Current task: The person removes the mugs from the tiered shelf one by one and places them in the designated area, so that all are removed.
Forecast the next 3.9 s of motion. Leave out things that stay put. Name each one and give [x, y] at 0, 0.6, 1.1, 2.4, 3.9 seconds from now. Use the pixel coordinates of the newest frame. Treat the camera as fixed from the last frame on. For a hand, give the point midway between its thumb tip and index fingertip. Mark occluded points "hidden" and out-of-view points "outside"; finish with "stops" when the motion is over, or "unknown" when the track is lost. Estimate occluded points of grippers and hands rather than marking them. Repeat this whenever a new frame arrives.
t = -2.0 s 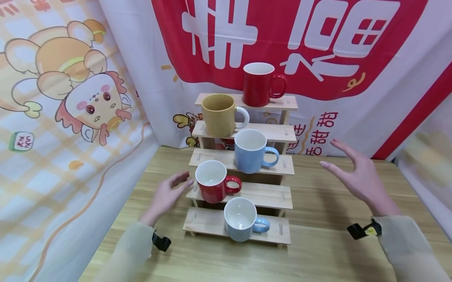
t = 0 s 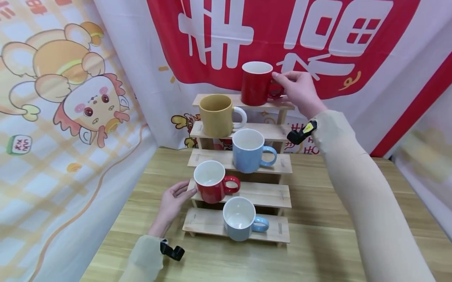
red mug: [256, 83] [294, 83] [334, 102] [303, 156] [302, 160]
right hand: [268, 77] [311, 75] [351, 99] [309, 157] [297, 117]

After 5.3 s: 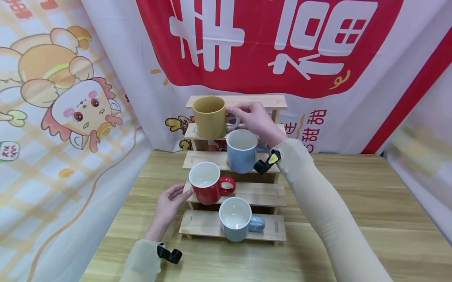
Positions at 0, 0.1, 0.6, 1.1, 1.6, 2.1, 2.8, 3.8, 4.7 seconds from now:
yellow mug with white handle: [210, 118] [210, 117] [211, 117] [214, 108] [249, 98] [299, 115] [337, 142] [325, 154] [324, 157]
right hand: [225, 112] [225, 112] [226, 115] [230, 106] [267, 96] [321, 115] [353, 145] [333, 156] [329, 166]

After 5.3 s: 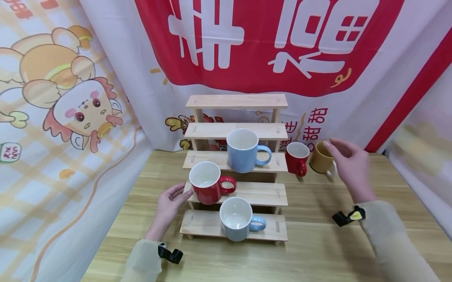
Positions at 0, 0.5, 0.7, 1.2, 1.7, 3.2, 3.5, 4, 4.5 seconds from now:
light blue mug: [242, 150] [242, 150] [242, 150] [242, 150] [242, 151] [255, 146] [274, 141] [313, 143] [354, 144]
right hand: [324, 142] [280, 148] [270, 153] [258, 148] [257, 148] [272, 147] [293, 142] [333, 148] [373, 151]

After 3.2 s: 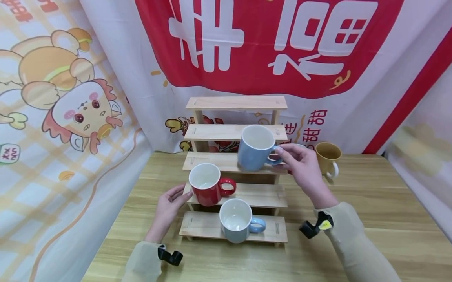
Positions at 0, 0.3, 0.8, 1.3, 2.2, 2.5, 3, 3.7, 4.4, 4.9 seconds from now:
light blue mug: [256, 147] [274, 143] [313, 145] [354, 145] [368, 151] [361, 157] [357, 159] stops
right hand: [272, 149] [293, 144] [333, 149] [373, 152] [377, 155] [369, 161] [363, 162] [364, 154] [264, 164] [223, 185]

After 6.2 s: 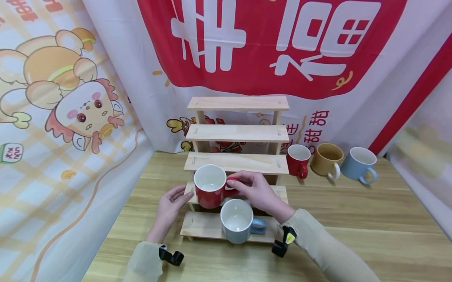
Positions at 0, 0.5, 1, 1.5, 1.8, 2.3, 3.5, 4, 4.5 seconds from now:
red mug: [210, 186] [211, 185] [227, 170] [261, 164] [288, 163] [321, 164] [306, 188] stops
right hand: [224, 181] [225, 182] [244, 169] [279, 163] [306, 165] [338, 170] [314, 194] [316, 190] [298, 183]

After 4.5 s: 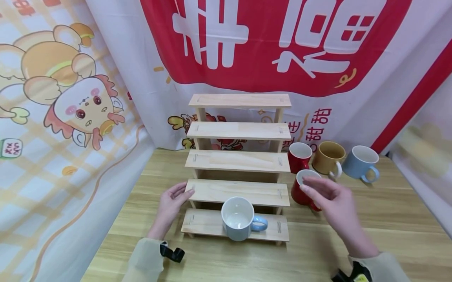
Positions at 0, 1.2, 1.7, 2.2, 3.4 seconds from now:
light blue mug: [238, 219] [238, 219] [237, 219] [238, 219] [337, 165]
right hand: [299, 181] [252, 219] [252, 217] [253, 219] [356, 176]

